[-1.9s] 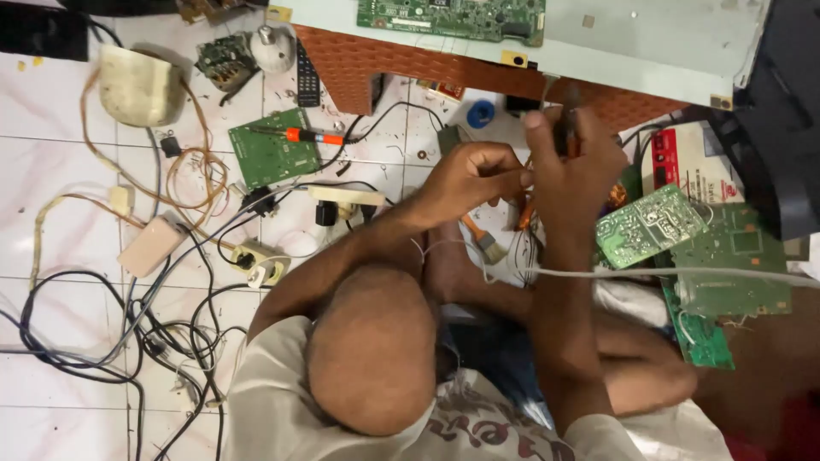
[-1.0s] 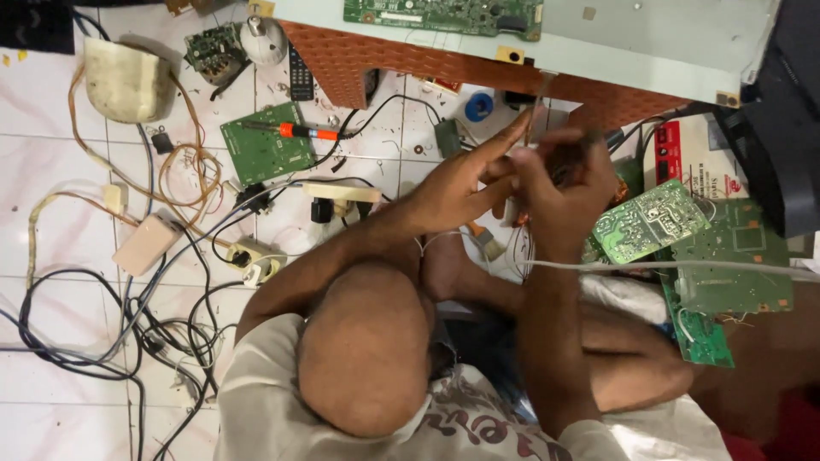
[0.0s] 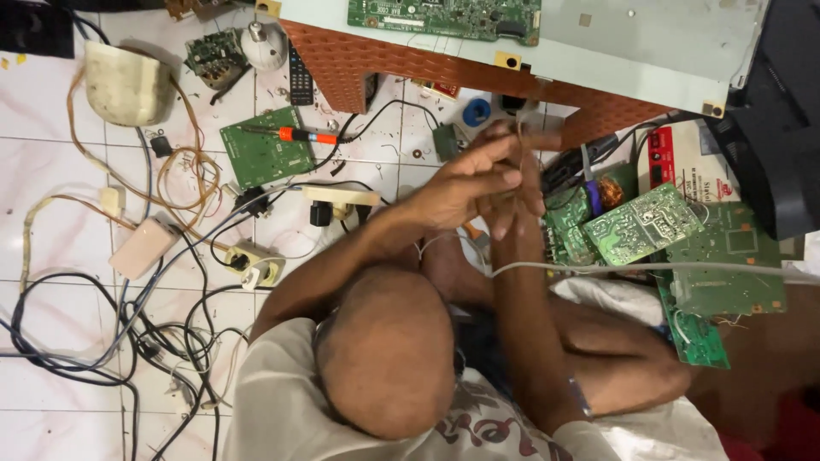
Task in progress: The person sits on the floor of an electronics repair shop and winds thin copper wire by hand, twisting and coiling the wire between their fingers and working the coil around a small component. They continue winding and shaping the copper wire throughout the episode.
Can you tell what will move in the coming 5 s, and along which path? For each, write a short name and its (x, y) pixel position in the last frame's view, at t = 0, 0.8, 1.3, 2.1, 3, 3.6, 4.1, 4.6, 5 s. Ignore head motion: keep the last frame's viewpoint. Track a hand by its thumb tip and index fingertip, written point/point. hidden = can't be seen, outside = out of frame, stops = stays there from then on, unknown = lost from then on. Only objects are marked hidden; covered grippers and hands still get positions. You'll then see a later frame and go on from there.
orange-handled cutting pliers: (559, 149) (563, 150) (565, 150) (567, 149) (542, 121) (575, 158) (557, 148) (578, 159) (583, 156)
left hand: (515, 176)/(536, 145) (503, 192)/(528, 119) (496, 174)/(520, 136) (505, 195)/(528, 109) (498, 175)/(521, 137) (512, 194)/(524, 109) (495, 175)/(513, 148) (506, 197)/(526, 115) (506, 194)/(523, 108)
right hand: (518, 141)/(500, 125) (529, 126)/(536, 129) (509, 144)/(498, 150) (524, 132)/(536, 128) (517, 133)/(518, 131) (524, 147)/(553, 134) (554, 142)/(543, 145) (531, 145)/(562, 135) (557, 139)/(566, 139)

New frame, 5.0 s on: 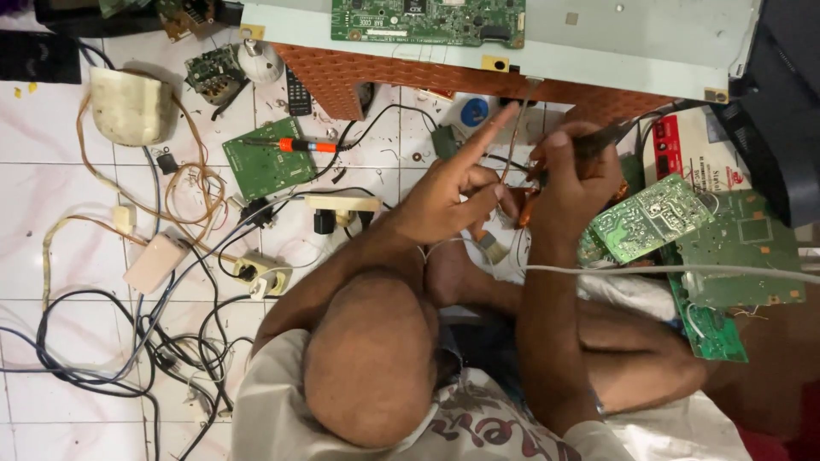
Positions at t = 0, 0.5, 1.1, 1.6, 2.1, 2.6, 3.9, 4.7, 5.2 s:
orange-handled cutting pliers: (579, 151) (579, 150) (576, 158) (578, 151) (535, 138) (579, 152) hidden (592, 147) (574, 151)
left hand: (499, 194)/(510, 107) (491, 190)/(503, 127) (495, 202)/(504, 111) (489, 196)/(508, 125) (502, 199)/(498, 108) (499, 189)/(506, 106) (506, 183)/(517, 123) (499, 190)/(519, 133) (507, 190)/(519, 118)
right hand: (552, 135)/(561, 134) (558, 130)/(561, 133) (532, 149)/(550, 136) (541, 135)/(552, 136) (503, 143)/(505, 146) (548, 137)/(558, 137) (504, 145)/(487, 153) (575, 137)/(575, 134) (500, 158)/(483, 150)

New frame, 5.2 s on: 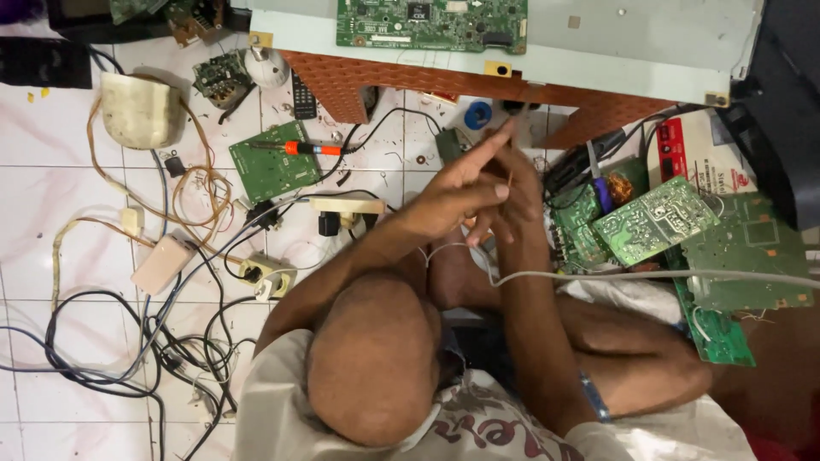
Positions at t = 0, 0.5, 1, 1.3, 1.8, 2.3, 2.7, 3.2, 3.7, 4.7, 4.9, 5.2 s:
orange-handled cutting pliers: (574, 148) (554, 154) (584, 146) (579, 149) (582, 157) (595, 151) (587, 151) (578, 152) (572, 136) (507, 114) (560, 147) (548, 152)
thin copper wire: (511, 156) (518, 156) (524, 157) (516, 152) (520, 150) (529, 155) (524, 153) (523, 150) (528, 140) (521, 140) (523, 139) (516, 143)
left hand: (506, 188)/(519, 114) (495, 200)/(510, 112) (486, 185)/(512, 147) (489, 179)/(524, 151) (503, 199)/(509, 103) (498, 187)/(518, 131) (511, 191)/(539, 149) (504, 203)/(516, 107) (525, 184)/(527, 131) (517, 160)/(538, 134) (514, 173)/(525, 110) (507, 177)/(514, 107)
right hand: (500, 155)/(483, 147) (506, 150)/(512, 140) (614, 129)/(600, 140) (587, 140)/(572, 152) (543, 156)/(560, 141) (594, 144)/(585, 143) (531, 136)/(530, 153) (536, 149)/(551, 130) (547, 128)/(541, 130) (520, 137)/(498, 140) (543, 138)/(546, 135) (506, 154)/(517, 132)

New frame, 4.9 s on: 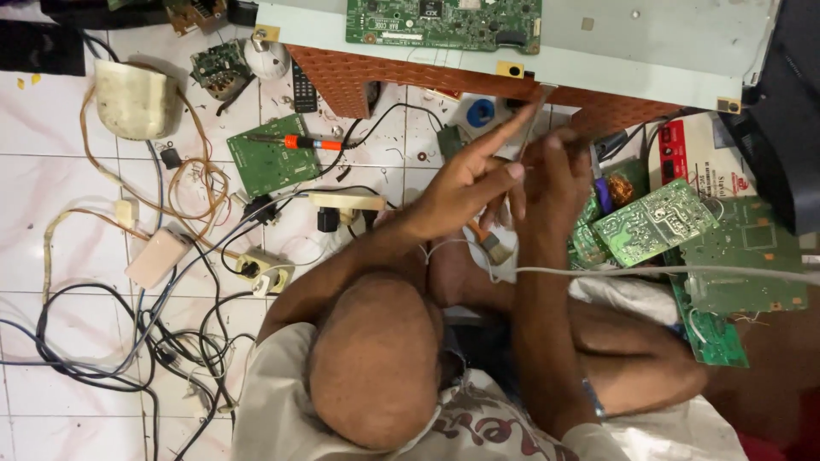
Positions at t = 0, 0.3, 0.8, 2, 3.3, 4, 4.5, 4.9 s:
orange-handled cutting pliers: (564, 147) (552, 151) (570, 138) (594, 146) (593, 149) (517, 107) (557, 151) (549, 142)
left hand: (518, 172)/(530, 109) (510, 176)/(519, 106) (511, 152)/(515, 139) (505, 160)/(512, 116) (505, 165)/(519, 127) (510, 158)/(524, 115) (507, 172)/(521, 108) (509, 154)/(516, 139)
right hand: (547, 138)/(549, 135) (510, 154)/(521, 132) (555, 128)/(555, 132) (578, 134)/(577, 129) (569, 140)/(564, 140) (525, 124)/(498, 121) (516, 140)/(526, 133) (543, 130)/(529, 140)

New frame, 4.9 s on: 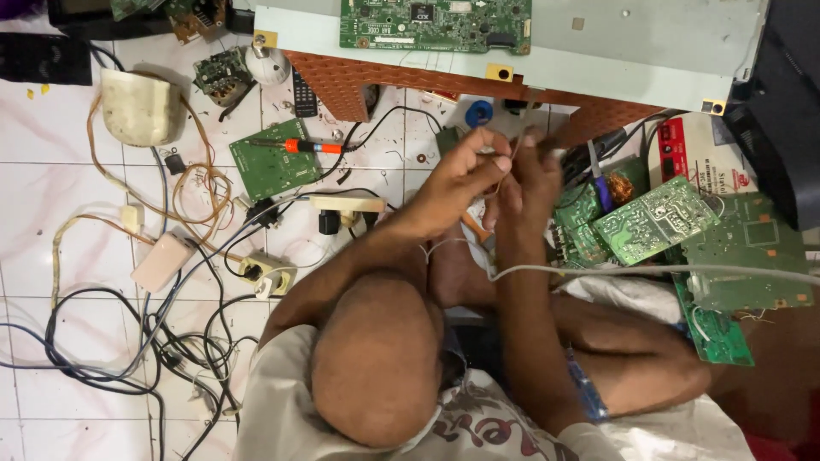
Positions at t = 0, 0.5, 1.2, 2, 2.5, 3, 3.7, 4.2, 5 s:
orange-handled cutting pliers: (545, 149) (534, 132) (580, 155) (562, 159) (581, 159) (505, 123) (546, 162) (532, 134) (551, 166)
left hand: (504, 160)/(511, 145) (512, 174)/(515, 106) (507, 168)/(513, 153) (509, 185)/(511, 110) (503, 172)/(518, 139) (498, 159)/(504, 147) (495, 168)/(511, 129) (496, 157)/(505, 146) (512, 180)/(540, 127)
right hand: (538, 136)/(525, 146) (522, 142)/(514, 131) (569, 153)/(570, 149) (536, 160)/(540, 154) (543, 149)/(548, 153) (501, 203)/(480, 185) (517, 149)/(517, 147) (518, 132)/(511, 143) (512, 165)/(530, 152)

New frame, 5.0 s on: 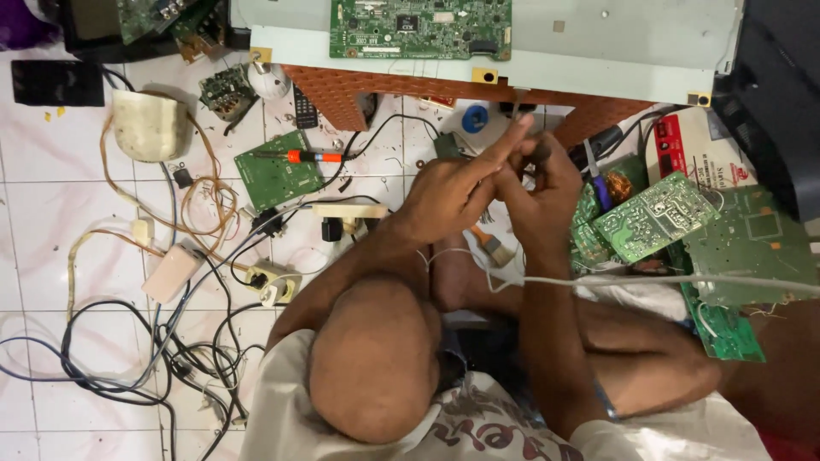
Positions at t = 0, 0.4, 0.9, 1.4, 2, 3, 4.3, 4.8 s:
orange-handled cutting pliers: (538, 159) (542, 145) (554, 154) (571, 155) (499, 112) (547, 150) (530, 197) (504, 209)
thin copper wire: (510, 147) (502, 145) (499, 147) (508, 148) (500, 143) (511, 143) (492, 138) (488, 147)
left hand: (499, 175)/(522, 121) (488, 159)/(496, 139) (491, 170)/(495, 103) (486, 172)/(501, 130) (493, 170)/(506, 135) (489, 165)/(503, 133) (480, 166)/(487, 138) (483, 162)/(488, 139)
right hand: (499, 160)/(516, 147) (513, 135)/(517, 141) (522, 140)/(533, 140) (536, 147)/(534, 146) (479, 140)/(469, 143) (529, 143)/(531, 143) (552, 191)/(536, 159) (499, 208)/(491, 201)

